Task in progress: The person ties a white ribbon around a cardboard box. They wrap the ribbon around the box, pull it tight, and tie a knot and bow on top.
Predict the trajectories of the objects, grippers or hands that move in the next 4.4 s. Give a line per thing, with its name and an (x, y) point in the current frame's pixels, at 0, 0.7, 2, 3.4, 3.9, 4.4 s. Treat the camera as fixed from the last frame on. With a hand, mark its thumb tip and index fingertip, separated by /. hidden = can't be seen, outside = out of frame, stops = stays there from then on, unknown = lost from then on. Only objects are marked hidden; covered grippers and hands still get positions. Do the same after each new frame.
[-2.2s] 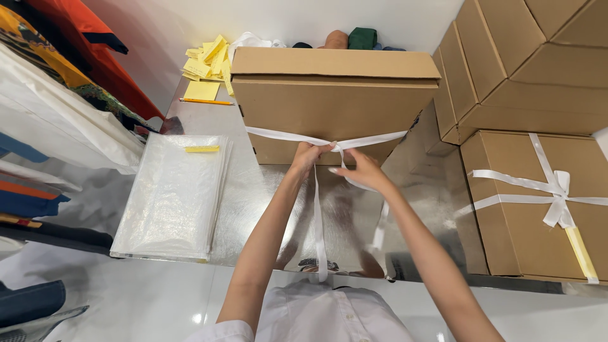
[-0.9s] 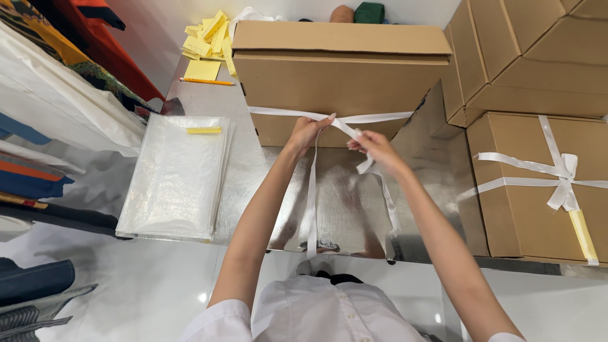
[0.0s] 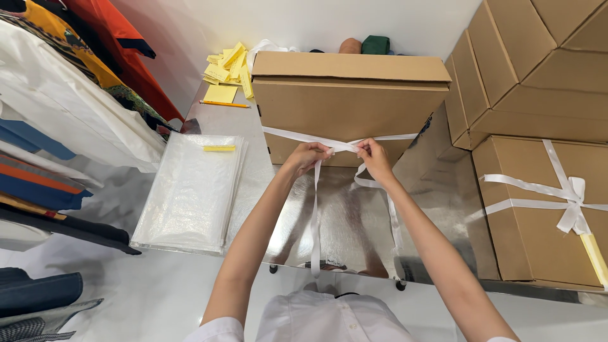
white ribbon: (342, 146) (343, 145) (346, 144) (351, 145) (358, 137) (353, 136)
left hand: (333, 152)/(331, 151) (332, 145)/(335, 147) (355, 166)/(360, 169) (349, 139)/(349, 142) (373, 85)/(372, 88) (362, 57)/(358, 64)

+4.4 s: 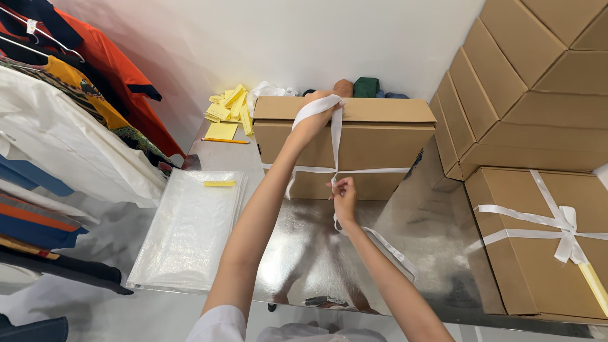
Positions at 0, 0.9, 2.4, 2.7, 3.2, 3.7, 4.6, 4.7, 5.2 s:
brown cardboard box: (342, 148) (342, 148) (339, 151) (318, 121) (294, 124) (303, 138) (329, 159) (330, 178) (307, 207)
white ribbon: (336, 171) (338, 162) (339, 169) (325, 144) (288, 152) (274, 180) (355, 170) (368, 182) (314, 183)
left hand: (339, 102)/(337, 108) (346, 74)/(346, 82) (359, 145)/(347, 103) (322, 114)/(295, 77) (254, 132)/(227, 106) (231, 178)/(217, 139) (240, 204)/(224, 137) (241, 207)/(236, 143) (254, 238)/(269, 197)
right hand: (335, 184)/(338, 183) (337, 196)/(328, 192) (344, 215)/(340, 212) (373, 199)/(361, 195) (383, 176)/(370, 174) (363, 166)/(356, 162) (354, 147)/(351, 151) (354, 149)/(351, 154) (344, 162)/(347, 162)

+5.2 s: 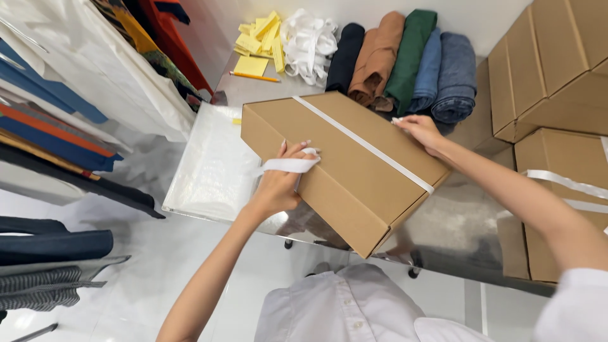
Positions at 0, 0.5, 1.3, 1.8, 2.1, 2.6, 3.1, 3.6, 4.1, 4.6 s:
brown cardboard box: (344, 166) (350, 172) (358, 169) (360, 168) (357, 168) (360, 174) (357, 174) (356, 181) (354, 182) (351, 185)
white ribbon: (361, 143) (358, 159) (360, 166) (357, 163) (358, 162) (360, 154) (366, 164) (358, 168) (360, 176) (359, 174)
left hand: (295, 196)/(317, 155) (328, 218)/(345, 203) (357, 201)/(358, 184) (361, 146)/(356, 133) (361, 132)/(365, 122) (333, 87)/(329, 76) (368, 169)/(369, 167) (363, 162)/(361, 162) (364, 174)/(364, 174) (357, 172)/(357, 174)
right hand: (393, 122)/(396, 122) (381, 111)/(385, 112) (377, 133)/(378, 130) (375, 145)/(375, 144) (368, 146)/(369, 143) (365, 145)/(365, 142) (374, 147)/(374, 145) (382, 140)/(385, 137) (376, 159)/(377, 159) (367, 167)/(369, 166)

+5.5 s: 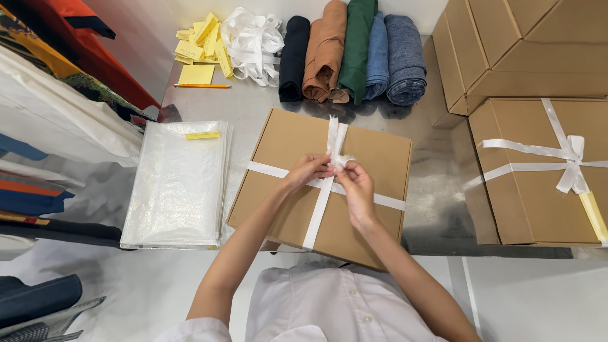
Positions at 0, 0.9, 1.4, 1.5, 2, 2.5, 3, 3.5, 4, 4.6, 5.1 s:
brown cardboard box: (323, 185) (322, 186) (331, 185) (331, 184) (335, 181) stops
right hand: (338, 165)/(341, 165) (358, 164)/(360, 151) (334, 164)/(325, 164) (334, 165)/(328, 167) (339, 165)/(334, 165) (343, 164)/(339, 163) (359, 160)/(353, 157) (325, 173)/(312, 168) (325, 170)/(321, 169) (329, 165)/(327, 181) (334, 165)/(333, 175)

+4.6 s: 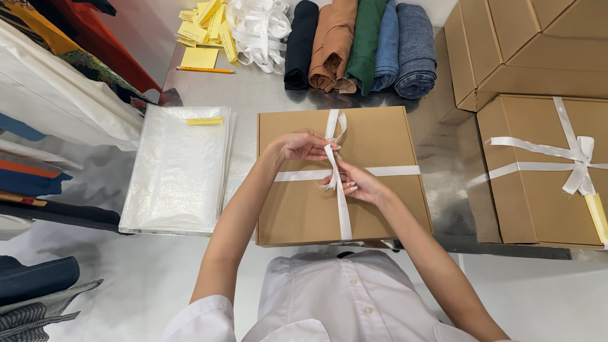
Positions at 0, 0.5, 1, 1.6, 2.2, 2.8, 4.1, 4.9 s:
white ribbon: (333, 161) (337, 160) (331, 162) (333, 164) (334, 166) (339, 164) (342, 166) (342, 172)
left hand: (333, 143)/(338, 145) (338, 144)/(342, 148) (338, 145)/(340, 150) (338, 143)/(342, 147) (337, 146)/(342, 144) (329, 154)/(333, 153) (343, 162)/(328, 158) (327, 174)/(327, 178)
right hand: (333, 156)/(329, 173) (337, 157)/(336, 166) (331, 157)/(334, 168) (339, 151)/(327, 157) (338, 148)/(329, 160) (356, 157)/(341, 171) (342, 162)/(340, 161) (350, 176)/(356, 177)

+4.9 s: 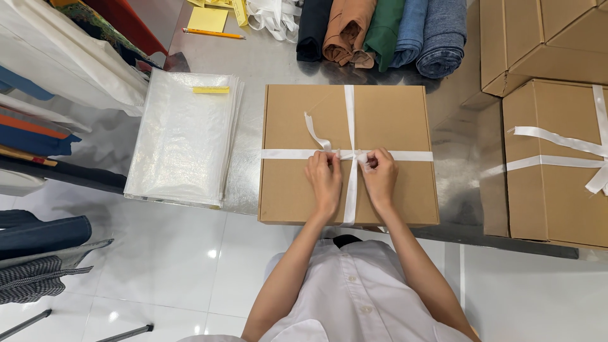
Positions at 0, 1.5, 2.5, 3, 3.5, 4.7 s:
white ribbon: (352, 155) (358, 140) (357, 143) (359, 155) (356, 161) (355, 160)
left hand: (337, 155)/(337, 160) (355, 134)/(351, 140) (353, 146)/(354, 140) (347, 157)/(348, 156) (345, 171)/(341, 171) (338, 143)/(343, 142)
right hand: (361, 160)/(367, 161) (368, 135)/(365, 133) (377, 136)/(380, 138) (379, 150)/(383, 153) (371, 160)/(376, 162) (362, 165)/(370, 171)

